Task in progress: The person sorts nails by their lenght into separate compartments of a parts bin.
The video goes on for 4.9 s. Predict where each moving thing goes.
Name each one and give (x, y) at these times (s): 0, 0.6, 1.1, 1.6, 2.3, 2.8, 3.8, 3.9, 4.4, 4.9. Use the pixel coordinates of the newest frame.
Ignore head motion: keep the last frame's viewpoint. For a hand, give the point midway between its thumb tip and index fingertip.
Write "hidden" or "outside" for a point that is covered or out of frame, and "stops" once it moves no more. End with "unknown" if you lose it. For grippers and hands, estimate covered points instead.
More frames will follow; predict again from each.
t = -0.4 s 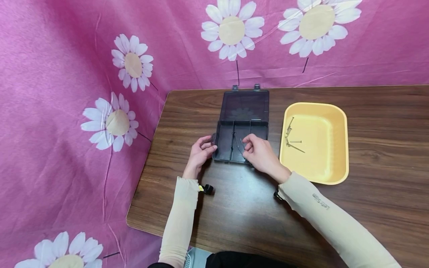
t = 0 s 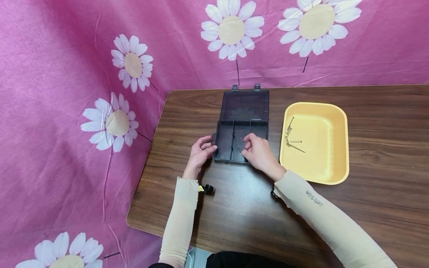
long metal nail: (290, 124) (290, 124) (290, 124) (290, 124) (290, 124) (290, 124) (294, 130) stops
right hand: (249, 146) (251, 143) (256, 139) (273, 130) (303, 116) (300, 118) (304, 128) (306, 129) (312, 133) (310, 132)

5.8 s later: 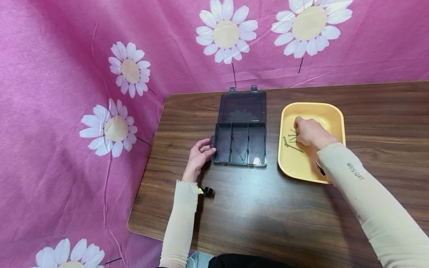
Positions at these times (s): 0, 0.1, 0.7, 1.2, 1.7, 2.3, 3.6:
long metal nail: (295, 132) (295, 132) (298, 132) (301, 131) (303, 128) (305, 126) (307, 122)
right hand: (305, 134) (305, 134) (307, 134) (308, 133) (311, 133) (312, 129) (315, 123)

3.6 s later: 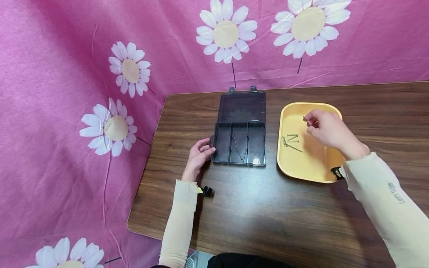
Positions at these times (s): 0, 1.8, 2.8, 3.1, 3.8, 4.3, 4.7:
long metal nail: (306, 121) (268, 129) (248, 131) (247, 132) (246, 135) stops
right hand: (314, 123) (271, 129) (250, 133) unknown

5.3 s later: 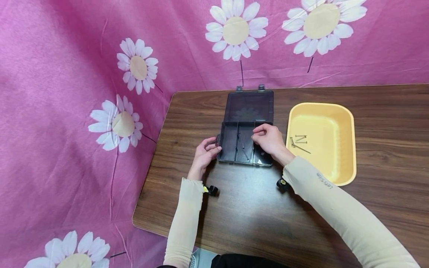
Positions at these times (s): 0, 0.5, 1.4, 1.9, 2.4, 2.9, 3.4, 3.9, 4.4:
right hand: (258, 134) (263, 128) (294, 125) (317, 129) unknown

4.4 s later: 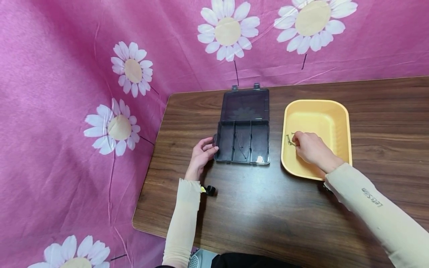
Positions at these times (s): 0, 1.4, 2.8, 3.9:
long metal nail: (295, 144) (297, 138) (305, 131) (284, 128)
right hand: (303, 143) (306, 140) (313, 132) (289, 124)

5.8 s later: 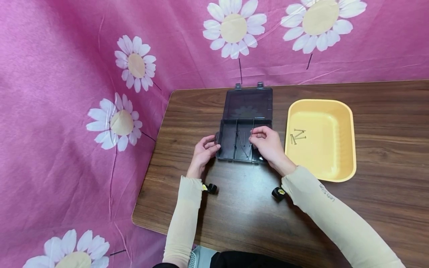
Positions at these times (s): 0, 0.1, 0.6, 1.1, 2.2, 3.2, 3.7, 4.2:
right hand: (255, 135) (256, 135) (256, 137) (256, 138) (256, 137) (274, 131) (303, 123) (310, 130)

